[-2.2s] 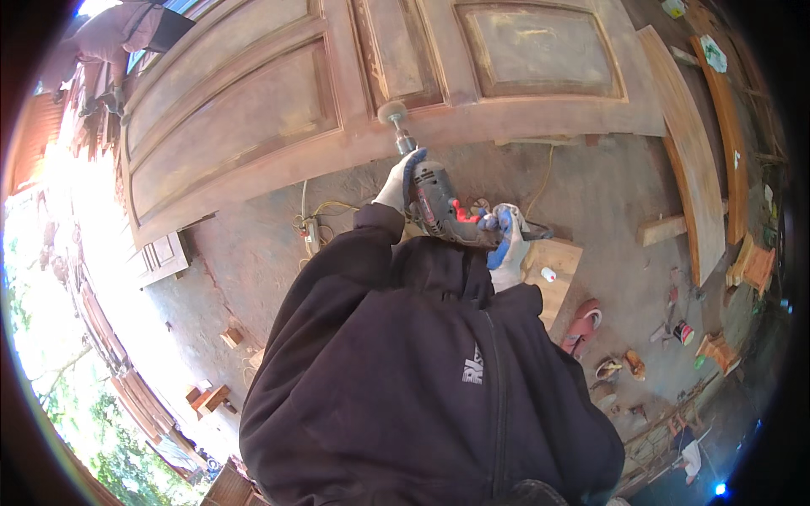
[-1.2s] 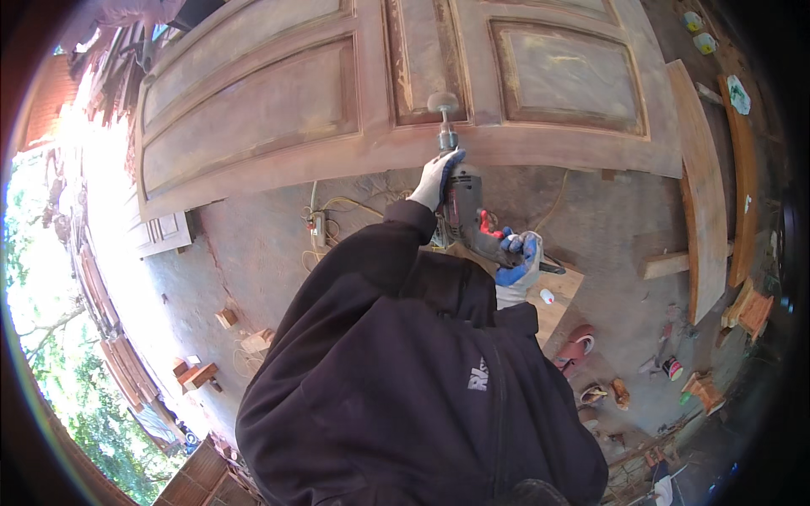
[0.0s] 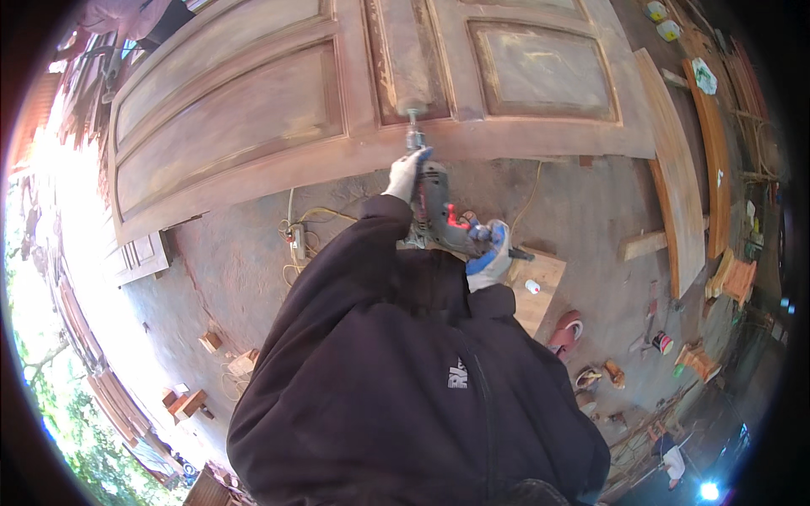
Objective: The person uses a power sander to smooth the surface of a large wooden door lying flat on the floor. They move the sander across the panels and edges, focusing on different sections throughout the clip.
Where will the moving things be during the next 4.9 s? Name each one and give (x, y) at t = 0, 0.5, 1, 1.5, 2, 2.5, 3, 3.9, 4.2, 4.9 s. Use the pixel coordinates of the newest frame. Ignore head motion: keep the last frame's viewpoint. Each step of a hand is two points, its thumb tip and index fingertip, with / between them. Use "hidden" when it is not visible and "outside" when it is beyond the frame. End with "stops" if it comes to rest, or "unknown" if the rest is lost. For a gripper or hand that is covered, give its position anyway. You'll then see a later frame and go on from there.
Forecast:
gray and red power drill with sanding wheel: (434, 199) (459, 195) (450, 226) (500, 145) (476, 18) (478, 57) (487, 66) (477, 63) (476, 69) (464, 4)
left hand: (427, 149)/(426, 155) (456, 143)/(455, 150) (402, 184)/(418, 187) (425, 139)/(440, 129) (431, 12)/(444, 13) (430, 61)/(440, 59) (444, 73)/(453, 68) (429, 66)/(441, 64) (432, 73)/(442, 71) (421, 16)/(428, 14)
right hand: (501, 224)/(496, 236) (524, 220)/(515, 227) (539, 208)/(534, 208) (603, 162)/(580, 103) outside outside/(499, 0) outside/(508, 6) outside/(509, 12) (509, 4)/(510, 19) outside

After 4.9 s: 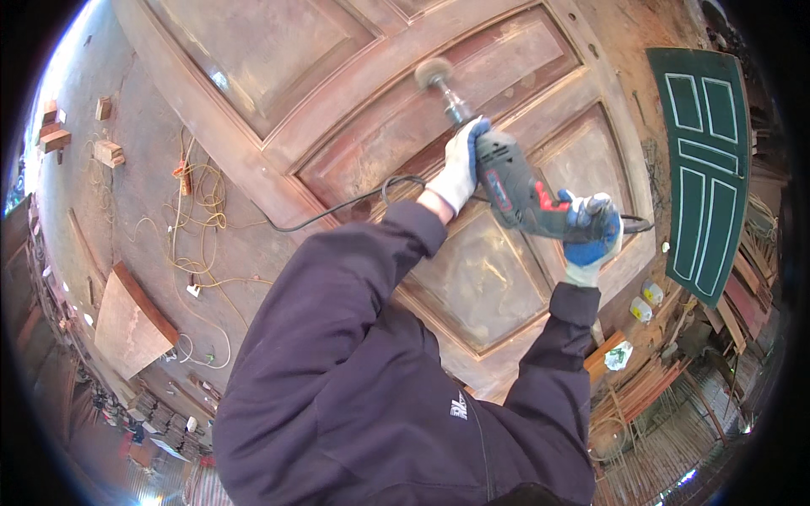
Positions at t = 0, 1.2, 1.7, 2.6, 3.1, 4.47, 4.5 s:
gray and red power drill with sanding wheel: (510, 181) (572, 124) (511, 189) (424, 255) (382, 280) (425, 325) (434, 319)
left hand: (477, 122)/(485, 127) (554, 67)/(555, 77) (487, 130)/(492, 137) (401, 187)/(409, 195) (364, 214)/(372, 219) (408, 266)/(412, 266) (417, 262)/(421, 262)
right hand: (616, 208)/(595, 212) (664, 160)/(646, 153) (614, 228)/(594, 228) (527, 279)/(502, 282) (473, 312)/(453, 315) (507, 354)/(491, 355) (515, 351)/(499, 352)

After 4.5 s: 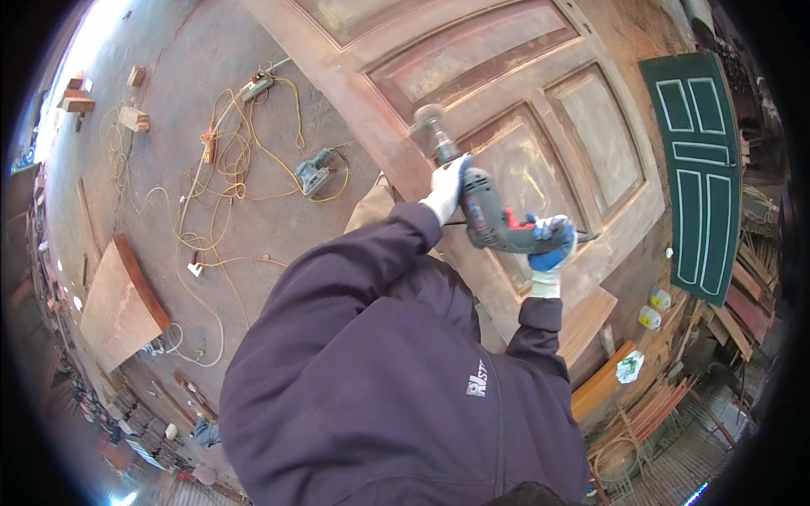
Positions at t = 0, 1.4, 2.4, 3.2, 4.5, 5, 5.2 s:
gray and red power drill with sanding wheel: (483, 207) (474, 204) (469, 205) (484, 197) (534, 151) (407, 211) (394, 190)
left hand: (464, 157)/(465, 162) (448, 155)/(456, 165) (439, 157)/(445, 164) (464, 149)/(468, 154) (523, 106)/(526, 111) (364, 152)/(372, 158) (316, 116)/(343, 124)
right hand: (571, 223)/(555, 226) (556, 216)/(537, 222) (554, 215)/(536, 222) (569, 209)/(553, 212) (610, 180)/(593, 179) (501, 221)/(487, 225) (520, 224)/(499, 217)

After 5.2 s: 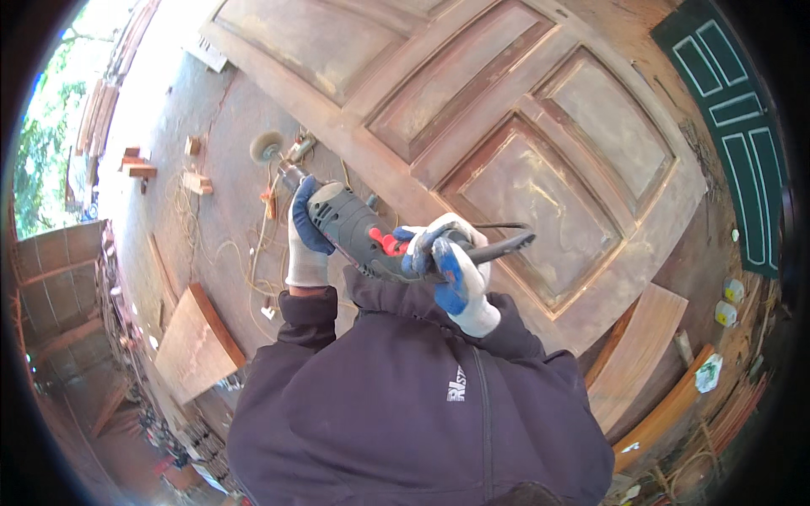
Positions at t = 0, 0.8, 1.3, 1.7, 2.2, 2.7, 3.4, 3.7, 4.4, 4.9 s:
gray and red power drill with sanding wheel: (353, 230) (553, 143) (585, 104) (584, 113) (561, 146) (598, 79) (598, 88) (595, 80) stops
left hand: (307, 182)/(327, 184) (533, 106)/(536, 112) (567, 72)/(569, 77) (562, 79)/(566, 86) (532, 120)/(534, 125) (583, 48)/(586, 58) (582, 54)/(583, 62) (578, 47)/(581, 56) (585, 44)/(586, 53) (580, 41)/(581, 48)
right hand: (441, 243)/(424, 240) (633, 145)/(619, 149) (655, 105)/(643, 113) (656, 115)/(644, 121) (639, 139)/(628, 150) (662, 81)/(648, 83) (661, 93)/(648, 95) (658, 81)/(644, 84) (662, 86)/(648, 85) (658, 79)/(644, 79)

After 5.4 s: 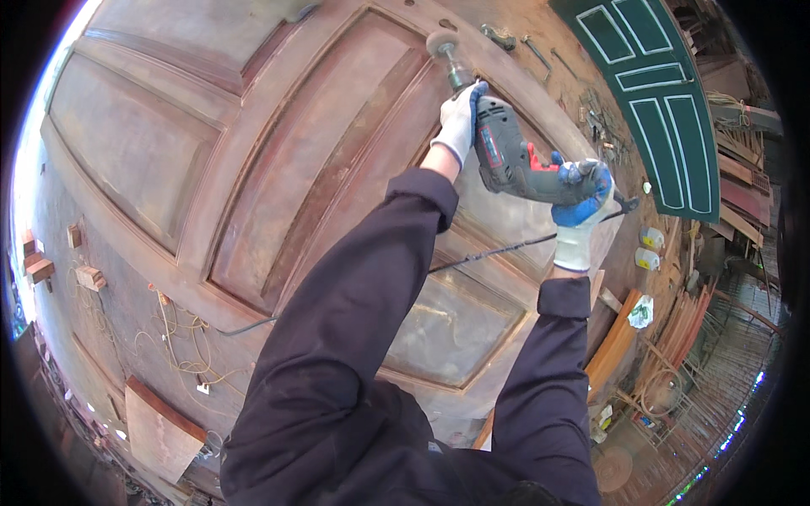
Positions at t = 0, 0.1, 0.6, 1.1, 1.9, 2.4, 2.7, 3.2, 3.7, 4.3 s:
gray and red power drill with sanding wheel: (502, 147) (502, 139) (491, 186) (371, 348) (347, 386) (284, 400) (244, 381) (242, 373) (253, 385) (245, 378)
left hand: (481, 85)/(479, 93) (482, 80)/(479, 89) (470, 117)/(471, 123) (335, 292)/(343, 287) (321, 331)/(327, 326) (282, 345)/(284, 340) (248, 326)/(250, 322) (247, 317)/(251, 313) (268, 339)/(272, 331) (259, 327)/(262, 317)
right hand: (607, 169)/(585, 168) (604, 163)/(583, 162) (599, 210)/(575, 211) (463, 361)/(445, 366) (429, 407)/(411, 409) (345, 444)/(333, 441) (296, 430)/(286, 424) (289, 425)/(277, 419) (291, 438)/(283, 430) (283, 436)/(273, 432)

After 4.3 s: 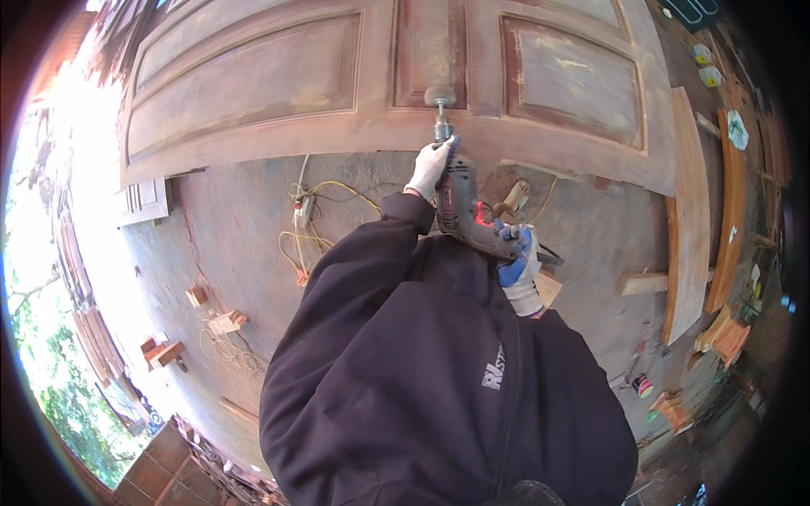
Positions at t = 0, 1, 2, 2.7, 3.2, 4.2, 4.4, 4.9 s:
gray and red power drill with sanding wheel: (458, 199) (439, 195) (487, 176) (484, 187) (495, 204) (526, 216) (544, 224) (514, 221)
left hand: (453, 139)/(449, 149) (428, 137)/(433, 148) (471, 122)/(476, 130) (473, 132)/(475, 140) (489, 147)/(489, 153) (518, 159)/(516, 164) (545, 167)/(540, 169) (517, 162)/(519, 163)
right hand: (528, 228)/(514, 235) (511, 212)/(503, 219) (574, 191)/(563, 203) (564, 210)/(554, 222) (578, 234)/(563, 242) (595, 250)/(584, 259) (601, 263)/(591, 271) (577, 262)/(560, 266)

